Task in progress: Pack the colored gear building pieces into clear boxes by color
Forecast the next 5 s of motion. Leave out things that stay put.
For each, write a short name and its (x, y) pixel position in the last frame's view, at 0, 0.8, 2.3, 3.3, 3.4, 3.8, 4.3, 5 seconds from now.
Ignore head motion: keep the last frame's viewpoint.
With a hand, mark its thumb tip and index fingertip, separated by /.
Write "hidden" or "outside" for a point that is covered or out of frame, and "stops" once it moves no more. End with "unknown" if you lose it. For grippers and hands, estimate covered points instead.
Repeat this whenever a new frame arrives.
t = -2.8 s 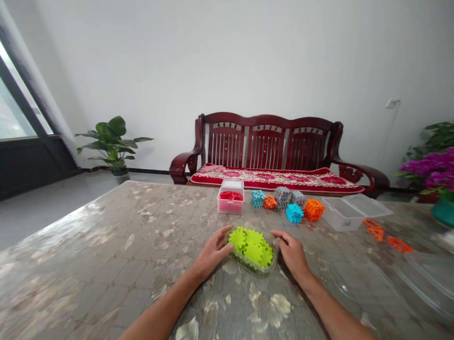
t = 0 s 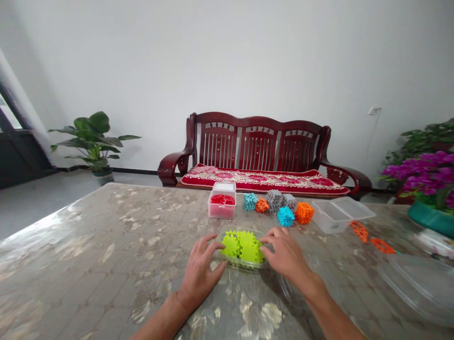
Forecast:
left hand: (220, 261)/(224, 251) (244, 263)/(250, 247) (243, 265)/(248, 247) (239, 261)/(246, 245) (233, 257)/(240, 244) (227, 259)/(235, 245) (233, 256)/(235, 245) (223, 257)/(228, 249)
right hand: (264, 247)/(260, 244) (259, 241)/(258, 247) (252, 237)/(256, 244) (253, 239)/(252, 244) (258, 237)/(254, 241) (263, 248)/(262, 249) (266, 243)/(265, 248) (238, 244)/(240, 242)

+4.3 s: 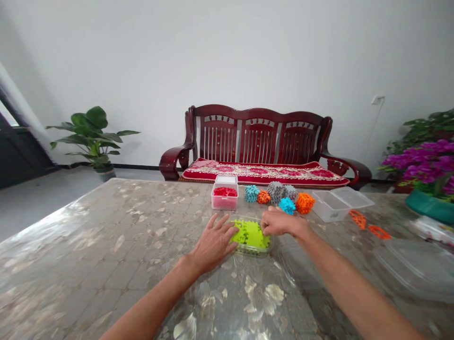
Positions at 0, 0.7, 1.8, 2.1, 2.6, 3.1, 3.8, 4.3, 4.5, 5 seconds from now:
clear box of green gears: (248, 236) (246, 237) (247, 237) (246, 238) (248, 236) (247, 236) (245, 235) (230, 237) (212, 229) (205, 226)
left hand: (237, 243)/(239, 233) (228, 244)/(232, 237) (227, 242)/(234, 235) (230, 248)/(239, 237) (238, 248)/(243, 234) (237, 250)/(243, 235) (231, 252)/(238, 214) (220, 253)/(218, 214) (203, 247)/(198, 210) (187, 234)/(188, 205)
right hand: (268, 231)/(267, 235) (241, 232)/(244, 230) (243, 222)/(241, 221) (240, 231)/(238, 229) (258, 219)/(255, 221) (260, 226)/(256, 227) (268, 231)/(264, 223) (257, 235)/(255, 221) (260, 240)/(258, 225) (262, 245)/(258, 236)

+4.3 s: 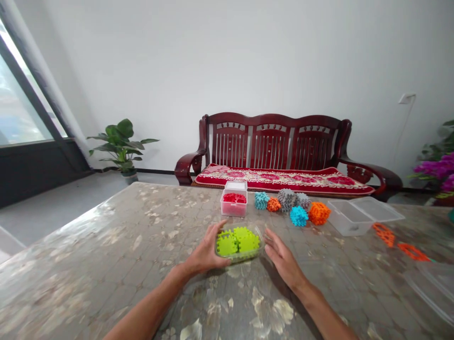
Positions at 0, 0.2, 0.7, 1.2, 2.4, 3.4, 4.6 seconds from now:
clear box of green gears: (238, 245) (220, 235) (215, 232) (216, 231) (241, 234) (258, 252) (259, 253)
left hand: (228, 261)/(226, 221) (212, 252)/(208, 215) (197, 239)/(199, 210) (203, 236)/(201, 221) (224, 241)/(225, 227) (246, 262)/(252, 235) (241, 242)/(247, 241)
right hand: (266, 245)/(264, 229) (269, 250)/(267, 234) (272, 256)/(267, 245) (270, 258)/(264, 256) (279, 253)/(273, 252) (260, 237)/(254, 240) (253, 239)/(251, 245)

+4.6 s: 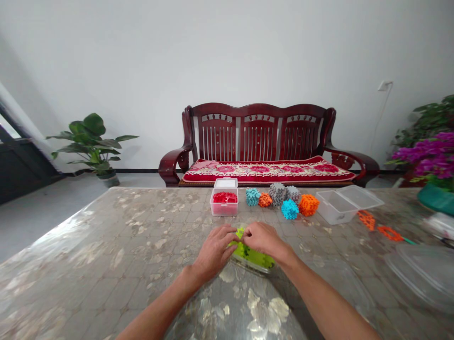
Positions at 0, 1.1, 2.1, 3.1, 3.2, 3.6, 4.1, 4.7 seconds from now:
flat green gear piece: hidden (228, 218) (216, 225) stops
left hand: (234, 245)/(240, 243) (228, 218)/(221, 218) (214, 222)/(209, 228) (216, 225)/(212, 229) stops
right hand: (246, 240)/(244, 245) (245, 239)/(243, 241) (249, 230)/(247, 232) (245, 230)/(241, 232) (247, 225)/(243, 226) (245, 225)/(242, 228) (246, 233)/(241, 236) (244, 229)/(241, 230)

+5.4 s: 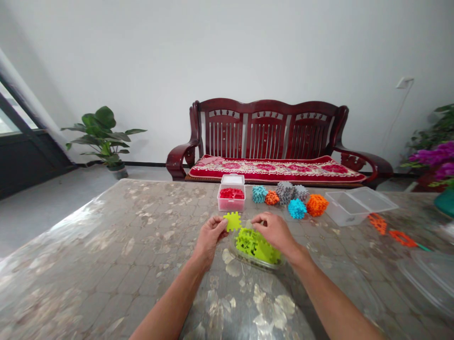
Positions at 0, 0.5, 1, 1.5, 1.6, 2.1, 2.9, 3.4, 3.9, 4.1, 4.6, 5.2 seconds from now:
flat green gear piece: (232, 221) (244, 237) (242, 237) (243, 240) (244, 239) (245, 239) hidden hidden hidden hidden hidden hidden
left hand: (230, 220)/(224, 224) (237, 236)/(236, 230) (234, 234)/(236, 230) (235, 237)/(239, 235) (235, 238)/(240, 238) (235, 237)/(240, 238) (240, 245)/(250, 238) (240, 243)/(246, 235) (232, 235)/(239, 230) (237, 238)/(244, 234) (241, 246)/(243, 222) (246, 251)/(242, 218)
right hand: (255, 225)/(250, 225) (250, 241)/(246, 232) (250, 237)/(243, 232) (252, 228)/(247, 228) (251, 232)/(247, 232) (250, 232)/(245, 230) (251, 236)/(248, 237) (257, 229)/(253, 231) (278, 234)/(272, 231) (281, 238)/(276, 231) (282, 243)/(277, 233) (288, 237)/(285, 224)

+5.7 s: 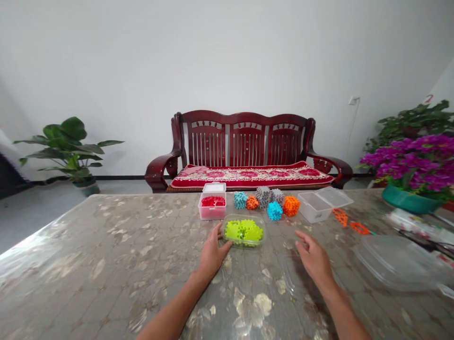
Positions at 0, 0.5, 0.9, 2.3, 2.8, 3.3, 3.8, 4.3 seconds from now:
clear plastic lid: (313, 279) (315, 275) (311, 273) (304, 263) (299, 257) stops
left hand: (230, 243)/(222, 223) (227, 241)/(226, 233) (227, 240)/(224, 235) (223, 236)/(221, 231) (222, 234)/(221, 230) (221, 233)/(218, 225) (223, 238)/(221, 226) (225, 240)/(225, 229)
right hand: (298, 242)/(294, 232) (293, 250)/(286, 244) (293, 250)/(286, 246) (322, 294)/(301, 255) (312, 278)/(299, 242) (312, 263)/(309, 242) (309, 254)/(310, 249) (307, 255)/(307, 250)

